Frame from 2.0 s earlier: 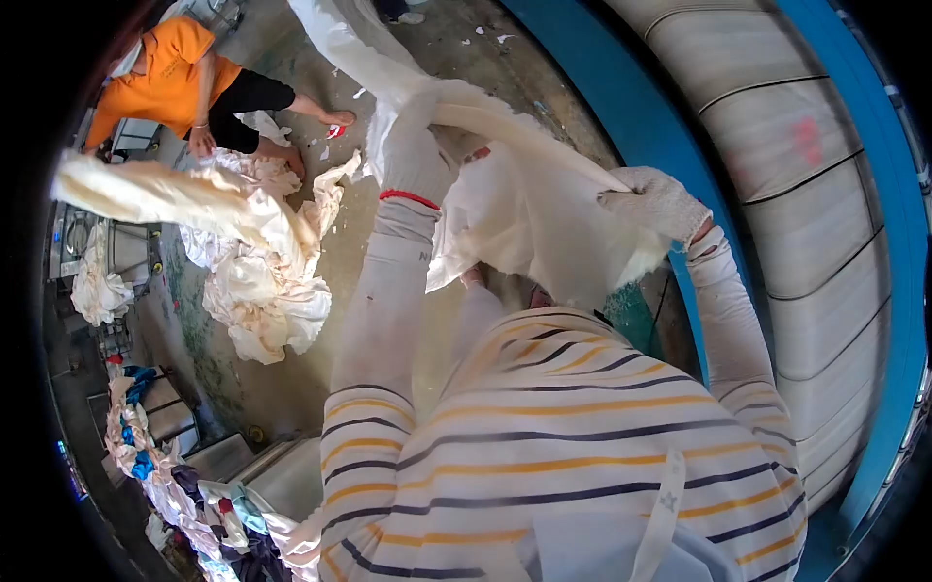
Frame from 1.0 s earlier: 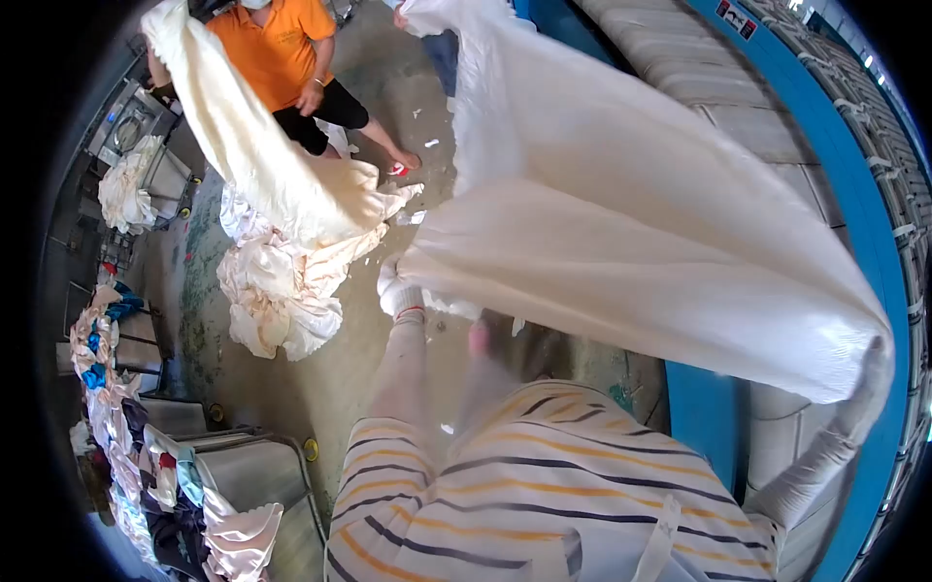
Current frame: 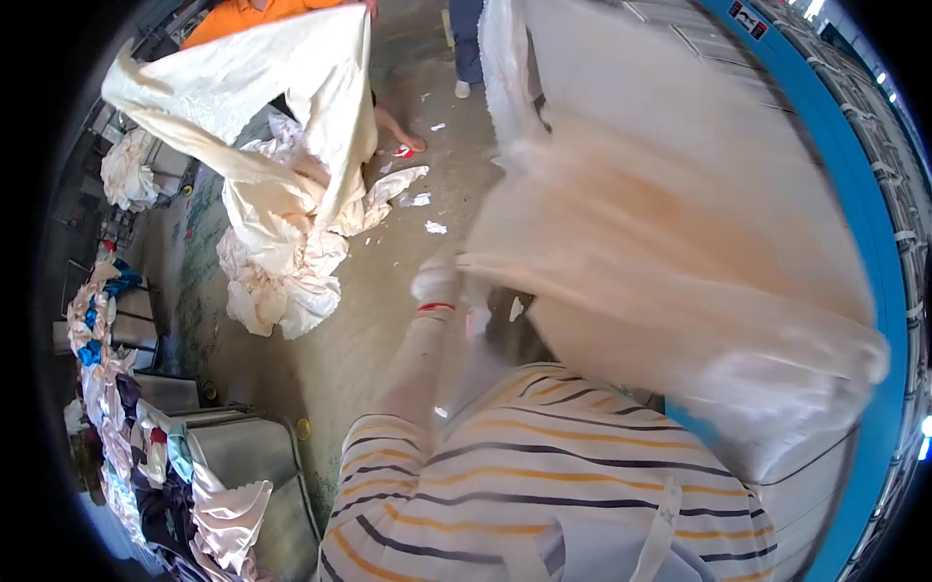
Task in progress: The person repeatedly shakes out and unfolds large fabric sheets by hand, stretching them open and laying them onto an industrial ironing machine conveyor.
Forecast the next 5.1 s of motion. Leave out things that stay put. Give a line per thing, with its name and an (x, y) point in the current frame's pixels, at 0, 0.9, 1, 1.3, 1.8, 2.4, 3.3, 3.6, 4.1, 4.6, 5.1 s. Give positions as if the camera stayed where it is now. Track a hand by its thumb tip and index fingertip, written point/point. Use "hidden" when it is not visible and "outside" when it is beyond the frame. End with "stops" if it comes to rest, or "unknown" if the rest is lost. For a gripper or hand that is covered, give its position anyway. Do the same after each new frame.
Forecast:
white fabric sheet: (670, 233) (598, 175) (615, 169) (668, 169) (694, 152) (692, 81) (807, 187) hidden hidden hidden hidden
cream scalloped fabric sheet: (269, 87) (269, 87) (269, 87) (269, 87) (269, 87) outside (555, 97) (630, 132) (493, 234) (563, 189) (550, 137)
left hand: (462, 262)/(461, 254) (620, 414)/(638, 390) (634, 408)/(641, 394) (643, 395)/(649, 390) (366, 170)/(345, 169) (339, 84)/(326, 83) (428, 182)/(431, 180) (449, 271)/(454, 253) (363, 379)/(304, 354) (398, 327)/(402, 306) (558, 317)/(557, 297)
right hand: (743, 359)/(760, 336) (745, 271)/(739, 242) (772, 283)/(764, 254) (839, 323)/(829, 305) (842, 315)/(840, 316) (731, 140)/(741, 127) (677, 205)/(665, 192) (702, 260)/(699, 255) (502, 321)/(493, 308) (682, 288)/(679, 289) (573, 323)/(569, 301)

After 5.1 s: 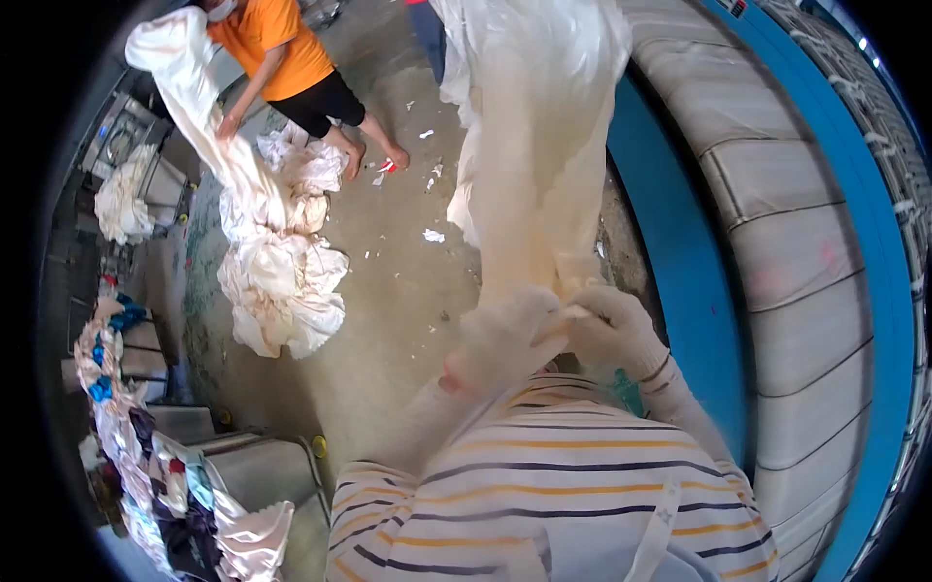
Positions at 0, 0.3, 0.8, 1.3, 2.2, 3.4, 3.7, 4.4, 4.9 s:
cream scalloped fabric sheet: (532, 145) (526, 197) (656, 197) (639, 177) (608, 175) (520, 174) (543, 217) (580, 176) (675, 148)
left hand: (557, 325)/(554, 306) (535, 266)/(528, 240) (580, 319)/(587, 289) (362, 150)/(352, 139) (337, 218)/(338, 206) (503, 210)/(496, 186) (495, 261)/(508, 255) (542, 275)/(542, 287) (728, 346)/(715, 331)
right hand: (573, 329)/(567, 308) (623, 373)/(623, 351) (800, 378)/(795, 346) (863, 416)/(887, 381) (882, 393)/(906, 382) (611, 210)/(602, 185) (615, 277)/(607, 243) (657, 256)/(652, 222) (796, 259)/(796, 240)

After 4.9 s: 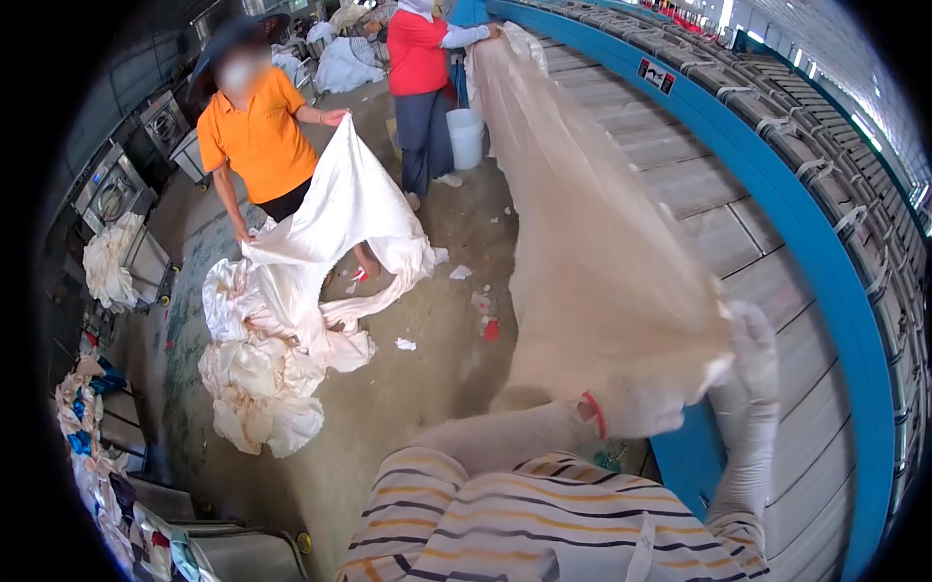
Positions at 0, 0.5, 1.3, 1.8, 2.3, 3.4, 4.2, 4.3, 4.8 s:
cream scalloped fabric sheet: (604, 255) (624, 204) (609, 188) (609, 188) hidden hidden hidden hidden hidden
pale pink scalloped fabric sheet: (342, 211) (342, 211) (349, 135) (365, 194) (402, 224) (483, 266) (467, 308) (482, 302) (440, 280)
left hand: (673, 419)/(661, 408) (381, 337)/(376, 338) (344, 177)/(346, 179) (341, 249)/(343, 246) (374, 340)/(379, 311) (411, 376)/(416, 367) (402, 368)/(402, 366) (376, 313)/(377, 304) (289, 339)/(282, 318)
right hand: (729, 325)/(726, 309) (769, 297)/(785, 278) (469, 325)/(465, 331) (441, 234)/(440, 231) (449, 259)/(448, 260) (574, 329)/(580, 309) (524, 468)/(550, 438) (600, 484)/(634, 449) (719, 393)/(728, 372)

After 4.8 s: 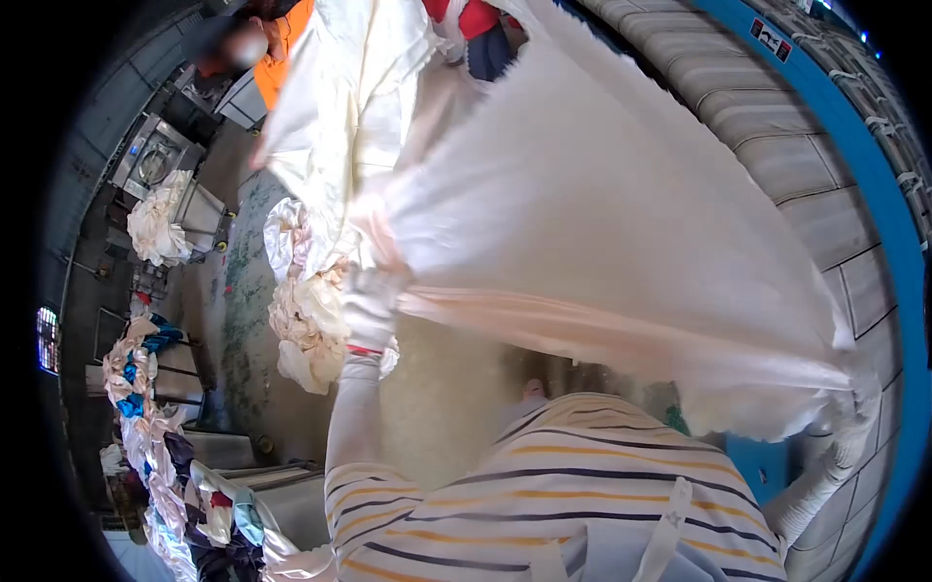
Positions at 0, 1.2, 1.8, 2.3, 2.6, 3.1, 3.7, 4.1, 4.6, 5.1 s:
pale pink scalloped fabric sheet: (604, 233) (650, 178) (632, 240) (636, 225) (680, 256) (810, 233) (778, 199) (750, 137) (758, 137) (758, 137)
ivory scalloped fabric sheet: (349, 102) (349, 102) (349, 102) (349, 102) (349, 102) (349, 102) (349, 102) (349, 102) (480, 70) (613, 226)
left hand: (392, 287)/(383, 264) (645, 350)/(662, 333) (668, 273)/(671, 265) (567, 353)/(561, 336) (608, 371)/(598, 354) (807, 412)/(823, 404) (654, 332)/(653, 327) (406, 207)/(370, 217) (432, 145)/(412, 154) (634, 298)/(633, 280)
right hand: (840, 390)/(847, 371) (646, 374)/(650, 363) (650, 438)/(643, 415) (681, 339)/(653, 302) (703, 309)/(691, 296) (836, 334)/(831, 312) (878, 310)/(885, 303) (831, 271)/(846, 248) (660, 188)/(654, 166) (741, 241)/(737, 229)

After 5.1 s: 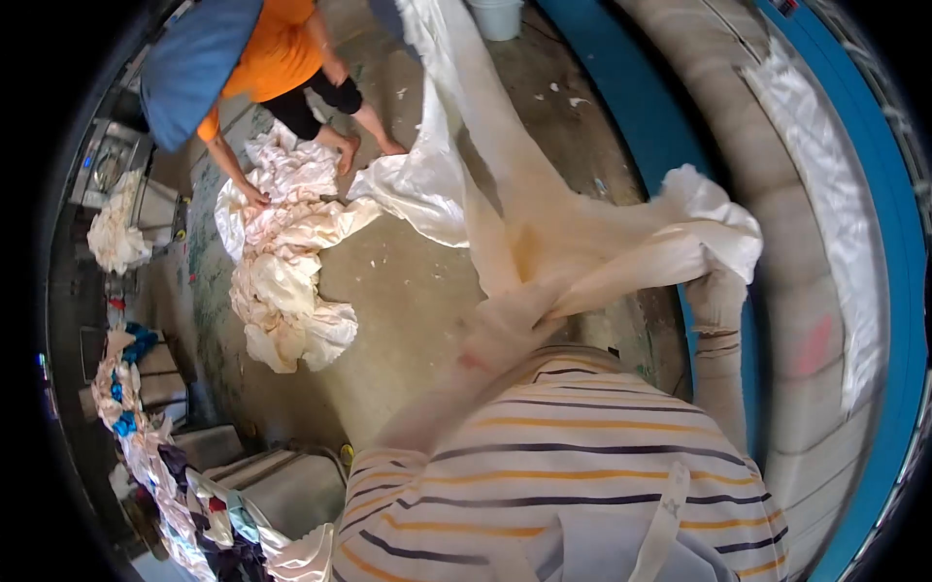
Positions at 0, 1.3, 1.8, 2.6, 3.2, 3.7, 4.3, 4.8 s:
ivory scalloped fabric sheet: (539, 226) (505, 381) (448, 372) (575, 452) (679, 289) (589, 349) (451, 412) (614, 498)
left hand: (564, 317)/(565, 292) (524, 537)/(545, 542) (525, 561)/(520, 558) (447, 418)/(444, 389) (430, 443)/(426, 443) outside/(624, 580) (540, 439)/(521, 410) (387, 367)/(379, 350)
right hand: (712, 241)/(709, 222) (588, 474)/(584, 445) (553, 532)/(561, 517) outside unknown

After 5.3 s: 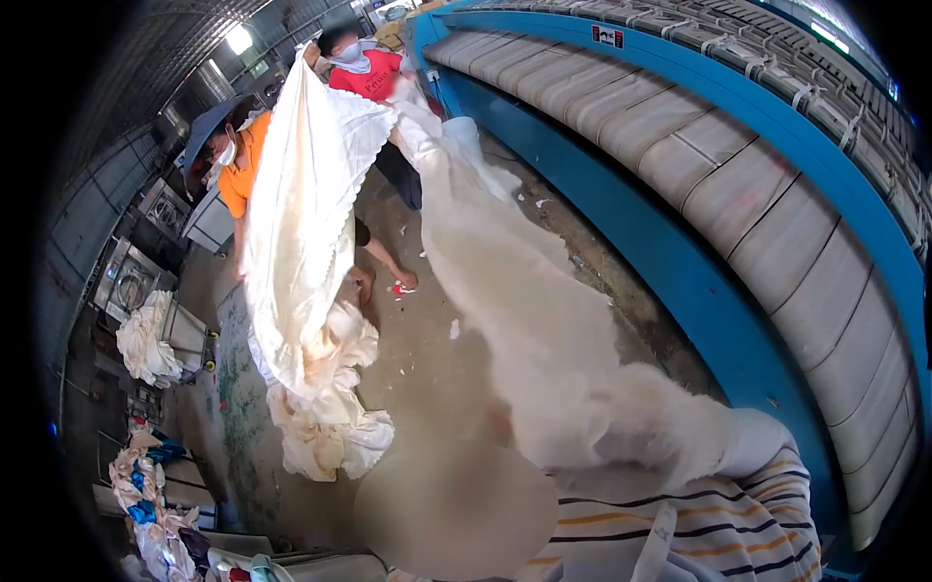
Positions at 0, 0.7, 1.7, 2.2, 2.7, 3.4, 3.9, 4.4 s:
ivory scalloped fabric sheet: (524, 291) (532, 286) (611, 293) (502, 262) (584, 272) (559, 259) (551, 263) (619, 199)
left hand: (564, 398)/(569, 380) (557, 401)/(547, 372) (487, 429)/(487, 412) (571, 400)/(565, 389) (410, 268)/(415, 261) (250, 264)/(245, 255) (650, 392)/(656, 378) (744, 337)/(757, 323)
right hand: (566, 482)/(558, 460) (576, 395)/(567, 397) (869, 206)/(866, 222) (610, 402)/(614, 389) (748, 372)/(754, 340) (806, 364)/(805, 350) (661, 323)/(659, 308) (794, 256)/(788, 248)

